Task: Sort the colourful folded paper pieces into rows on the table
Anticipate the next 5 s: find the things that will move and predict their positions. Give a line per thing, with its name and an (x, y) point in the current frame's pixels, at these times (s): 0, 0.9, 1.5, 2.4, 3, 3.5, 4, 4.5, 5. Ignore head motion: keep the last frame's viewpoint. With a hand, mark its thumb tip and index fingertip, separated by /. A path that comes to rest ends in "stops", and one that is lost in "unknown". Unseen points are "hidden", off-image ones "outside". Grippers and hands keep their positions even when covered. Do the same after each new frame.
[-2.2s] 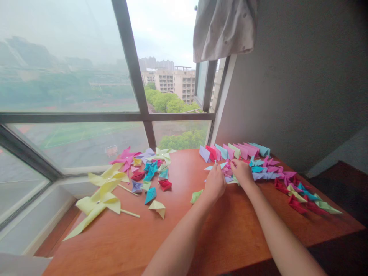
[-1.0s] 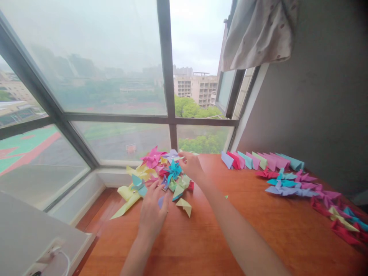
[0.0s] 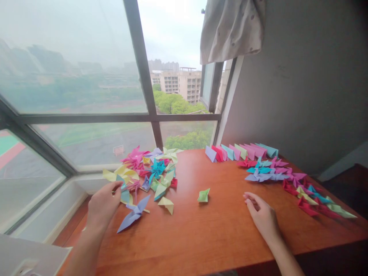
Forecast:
light green paper boat: (204, 196) (204, 196) (203, 188) (186, 186) stops
light green paper boat: (340, 211) (333, 202) (320, 204) (233, 182) (190, 171) stops
yellow paper boat: (306, 196) (306, 196) (299, 193) (236, 185) (225, 184) (218, 183) (190, 187) stops
teal paper boat: (317, 195) (317, 195) (309, 194) (257, 190) (220, 186) (211, 189) (188, 197) stops
red paper boats: (311, 209) (311, 209) (307, 207) (217, 196) (176, 176) stops
left hand: (119, 187)/(123, 184) (220, 219)/(227, 213) (198, 192)/(199, 183) (214, 202)/(221, 186) (200, 195)/(205, 187) (204, 210)/(203, 203) (204, 219)/(205, 224) (223, 220)/(224, 224) (243, 200)/(246, 192)
right hand: (247, 200)/(245, 195) (330, 196)/(332, 197) (311, 202)/(308, 196) (219, 186)/(217, 182) (223, 173)/(221, 166) (214, 183)/(215, 176) (212, 176)/(211, 172) (297, 182)/(299, 178) (262, 167)/(262, 161)

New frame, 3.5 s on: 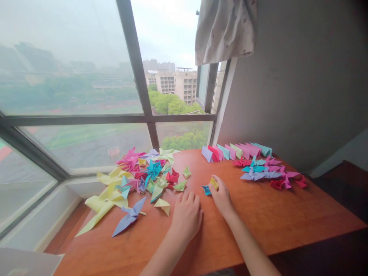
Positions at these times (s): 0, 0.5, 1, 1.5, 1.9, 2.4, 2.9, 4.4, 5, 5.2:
yellow paper boat: (214, 183) (186, 188) stops
teal paper boat: (207, 189) (185, 198) stops
lavender paper crane: (253, 176) (253, 176) (253, 176) (253, 176) (250, 176) (239, 188) (150, 161) (135, 167) stops
teal paper crane: (254, 169) (254, 169) (254, 169) (254, 169) (249, 168) (233, 174) (164, 157) (154, 160) stops
red paper crane: (242, 163) (242, 163) (242, 163) (242, 163) (242, 163) (242, 163) (242, 163) (240, 164) (244, 173) (246, 169)
magenta paper cranes: (286, 175) (286, 175) (286, 175) (286, 175) (286, 175) (286, 175) (286, 175) (286, 175) (276, 169) (273, 168)
left hand: (201, 210)/(200, 203) (200, 219)/(202, 224) (220, 220)/(220, 224) (239, 200)/(242, 191) (251, 191)/(248, 179) (232, 186)/(231, 188) (145, 168)/(145, 166) (214, 212)/(219, 212) (241, 187)/(242, 181) (248, 175)/(245, 170)
right hand: (210, 184)/(211, 176) (208, 177)/(208, 172) (290, 180)/(292, 176) (257, 166)/(256, 160) (255, 169)/(250, 168) (239, 173)/(233, 173) (171, 155)/(165, 154) (246, 163)/(243, 162) (279, 165)/(282, 163) (276, 168)/(279, 166)

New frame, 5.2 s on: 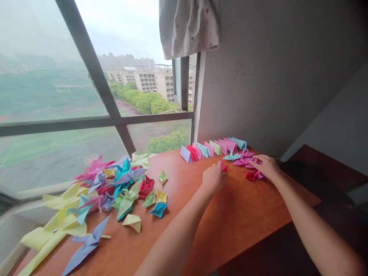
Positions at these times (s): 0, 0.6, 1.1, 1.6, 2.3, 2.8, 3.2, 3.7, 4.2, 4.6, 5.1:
red paper crane: (223, 166) (227, 170) (172, 173) (90, 231) (87, 240) stops
magenta paper cranes: (247, 162) (239, 163) (198, 171) (105, 222) stops
red and magenta paper boats: (254, 176) (254, 176) (254, 176) (254, 176) (261, 173) (229, 178) (211, 180) (172, 168) (149, 182) stops
light blue paper crane: (232, 156) (232, 156) (232, 156) (232, 156) (232, 156) (232, 156) (232, 156) (232, 156) (232, 156) (232, 156) (207, 173)
left hand: (224, 173)/(222, 167) (225, 173)/(225, 175) (170, 185)/(174, 184) (75, 231)/(76, 217) (202, 200)/(202, 182) (225, 197)/(221, 178) (215, 196)/(217, 179) (171, 184)/(175, 170) (180, 179)/(184, 168) (212, 182)/(213, 172) (204, 181)/(209, 178)
right hand: (250, 162)/(252, 159) (245, 161)/(243, 162) (203, 169)/(201, 171) (128, 201)/(120, 198) (275, 167)/(276, 164) (233, 176)/(229, 169) (215, 187)/(211, 180) (171, 179)/(171, 172) (206, 159)/(204, 155) (245, 156)/(245, 153) (241, 159)/(242, 157)

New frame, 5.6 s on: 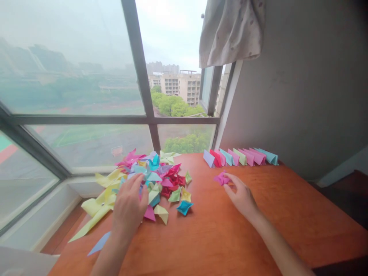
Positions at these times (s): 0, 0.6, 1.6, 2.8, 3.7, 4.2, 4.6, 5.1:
light blue paper crane: (144, 172) (143, 192) stops
magenta paper crane: (222, 179) (161, 180) stops
bunch of lavender, red, pink and blue paper planes: (217, 158) (217, 158) (215, 157) (216, 157) (138, 166) (127, 180) stops
left hand: (146, 186)/(146, 176) (153, 219)/(158, 208) (182, 227)/(195, 215) (179, 224)/(189, 218) (177, 223)/(186, 219) (175, 222)/(184, 216) (174, 218)/(182, 214) (169, 211)/(176, 205)
right hand: (227, 185)/(223, 175) (182, 186)/(177, 179) (213, 160)/(221, 154) (225, 160)/(222, 161) (147, 155)/(146, 159) (150, 169)/(147, 165) (157, 178)/(152, 178) (240, 168)/(242, 166)

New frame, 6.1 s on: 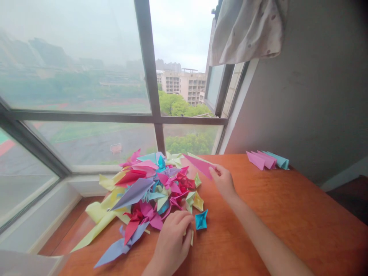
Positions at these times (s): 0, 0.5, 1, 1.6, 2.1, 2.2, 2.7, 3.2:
pink and green paper planes: (200, 165) (180, 176) stops
bunch of pink paper planes: (261, 160) (261, 160) (260, 159) (259, 158) (256, 161) (255, 162) (242, 192) (210, 215)
left hand: (188, 227)/(197, 225) (190, 228)/(198, 226) (190, 225)/(198, 222) (190, 225)/(198, 223) (189, 225)/(198, 225) (189, 225)/(198, 226) (174, 220)/(182, 213) (168, 200)/(165, 186)
right hand: (210, 168)/(205, 168) (233, 171)/(231, 169) (263, 163)/(268, 162) (263, 163)/(264, 164) (266, 167)/(265, 167) (266, 169)/(265, 169) (262, 202)/(258, 199) (235, 217)/(230, 220)

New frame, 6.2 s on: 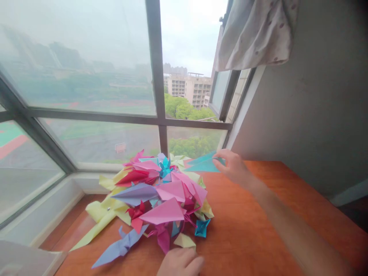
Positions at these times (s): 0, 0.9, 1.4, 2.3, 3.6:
light blue paper planes: (203, 163) (174, 170) stops
right hand: (215, 160)/(213, 162) (213, 176)/(211, 171) (218, 200)/(215, 197) (203, 187)/(198, 185) (206, 236)/(199, 230)

